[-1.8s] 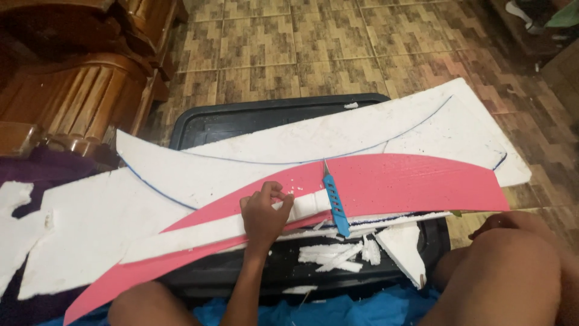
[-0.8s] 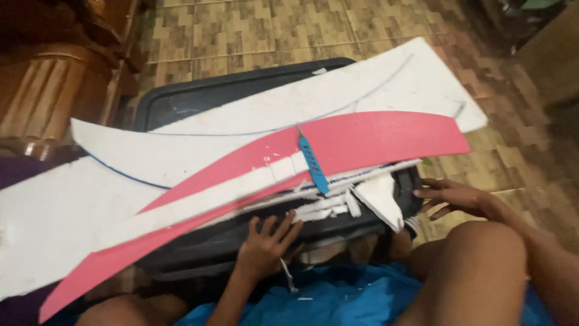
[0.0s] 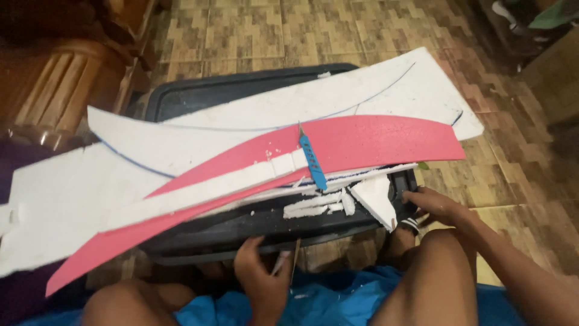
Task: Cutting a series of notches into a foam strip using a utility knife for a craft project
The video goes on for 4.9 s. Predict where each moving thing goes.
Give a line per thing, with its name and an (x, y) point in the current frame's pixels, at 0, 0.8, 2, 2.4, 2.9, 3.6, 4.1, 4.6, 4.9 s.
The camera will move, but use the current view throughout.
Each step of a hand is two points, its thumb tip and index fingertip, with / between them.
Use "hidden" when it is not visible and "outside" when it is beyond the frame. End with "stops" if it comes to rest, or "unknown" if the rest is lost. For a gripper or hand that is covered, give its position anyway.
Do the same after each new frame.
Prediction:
blue utility knife: (312, 160) (312, 160) (312, 160) (304, 149) (298, 152) (313, 153) (277, 184) (272, 183) (273, 182)
left hand: (286, 256)/(263, 239) (212, 255)/(221, 255) (239, 287)/(235, 283) (246, 186)/(234, 160) (245, 190)/(236, 169) (248, 191)/(238, 171) (250, 190)/(241, 168) (251, 190)/(243, 171) (251, 190)/(245, 173)
right hand: (405, 197)/(404, 203) (396, 214)/(377, 213) unknown

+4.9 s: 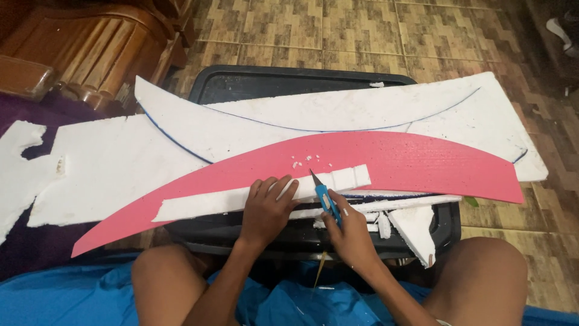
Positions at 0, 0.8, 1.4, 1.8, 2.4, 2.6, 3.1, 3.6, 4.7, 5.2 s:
blue utility knife: (327, 199) (328, 197) (333, 208) (334, 225) (315, 205) (317, 206) (318, 206) (319, 211) (324, 197) (324, 197)
long notched white foam strip: (264, 195) (265, 195) (267, 193) (266, 193) (266, 196) (266, 197) (267, 197) (268, 196) (259, 208) (259, 208)
left hand: (298, 200)/(295, 182) (302, 199)/(300, 184) (298, 198)/(296, 182) (298, 197)/(296, 182) (302, 198)/(298, 183) (301, 199)/(298, 184) (301, 199)/(300, 183) (302, 197)/(298, 181) (311, 204)/(304, 178) (312, 202)/(308, 183)
right hand: (324, 215)/(327, 191) (327, 211)/(329, 188) (332, 224)/(331, 199) (337, 241)/(333, 213) (316, 225)/(314, 198) (315, 225)/(315, 198) (316, 222)/(318, 198) (318, 226)/(317, 204) (332, 216)/(327, 195) (331, 216)/(326, 194)

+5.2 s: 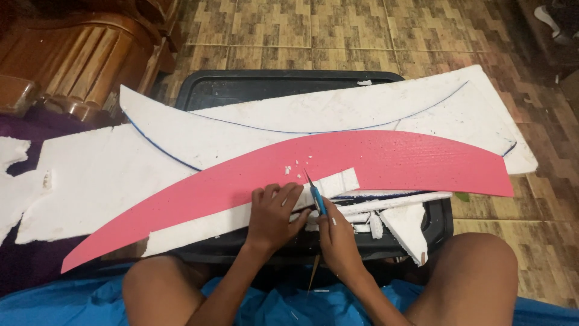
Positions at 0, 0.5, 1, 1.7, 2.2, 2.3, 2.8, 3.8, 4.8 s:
left hand: (304, 206)/(299, 186) (296, 187)/(297, 184) (296, 187)/(293, 180) (305, 210)/(299, 184) (304, 211)/(301, 188) (303, 211)/(300, 190) (304, 211)/(300, 191) (304, 208)/(300, 198) (314, 241)/(308, 237)

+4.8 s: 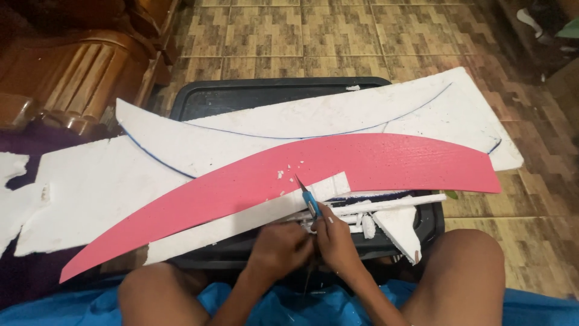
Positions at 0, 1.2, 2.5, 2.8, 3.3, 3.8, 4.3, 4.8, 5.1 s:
blue utility knife: (311, 203) (309, 208) (311, 212) (311, 214) (313, 222) (326, 232) (297, 212) stops
long notched white foam strip: (249, 219) (264, 201) stops
left hand: (308, 242)/(302, 239) (290, 207)/(280, 182) (289, 204)/(278, 183) stops
right hand: (319, 222)/(311, 204) (313, 227)/(311, 200) (315, 226)/(308, 200) (315, 228)/(309, 202) (320, 237)/(312, 211) (331, 250)/(325, 223) (302, 233)/(296, 208) (302, 232)/(297, 209) (301, 226)/(295, 203)

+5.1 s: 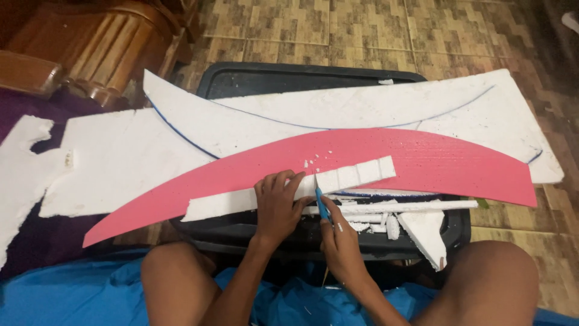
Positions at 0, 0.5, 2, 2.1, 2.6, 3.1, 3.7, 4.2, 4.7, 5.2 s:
blue utility knife: (321, 203) (321, 211) (332, 202) (332, 202) (334, 202) (334, 201) (332, 200) (331, 201) (331, 205) (330, 209)
left hand: (315, 196)/(302, 173) (313, 196)/(302, 172) (316, 193)/(311, 192) (313, 189)/(309, 189) (311, 208)/(305, 209) (297, 202)/(297, 183) stops
right hand: (325, 222)/(320, 198) (324, 232)/(322, 206) (336, 226)/(333, 199) (336, 226)/(333, 199) (342, 226)/(336, 197) (348, 220)/(339, 196) (342, 219)/(334, 192) (341, 224)/(334, 192) (342, 230)/(334, 197) (343, 234)/(334, 203)

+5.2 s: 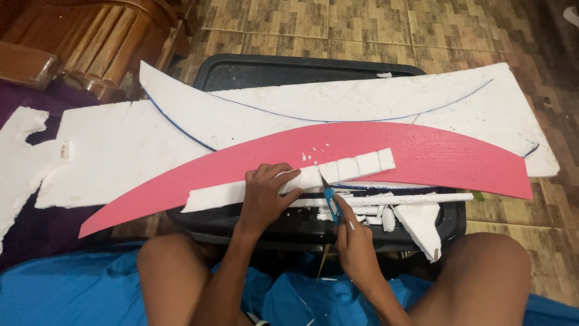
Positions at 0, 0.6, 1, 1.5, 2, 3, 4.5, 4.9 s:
blue utility knife: (330, 200) (327, 219) (334, 193) (330, 191) (330, 190) (328, 189) (332, 192) (327, 193)
right hand: (343, 225)/(334, 194) (344, 232)/(334, 205) (345, 213)/(338, 187) (340, 212)/(334, 185) (339, 214)/(334, 184) (335, 214)/(332, 183) (344, 213)/(336, 185) (339, 216)/(333, 186)

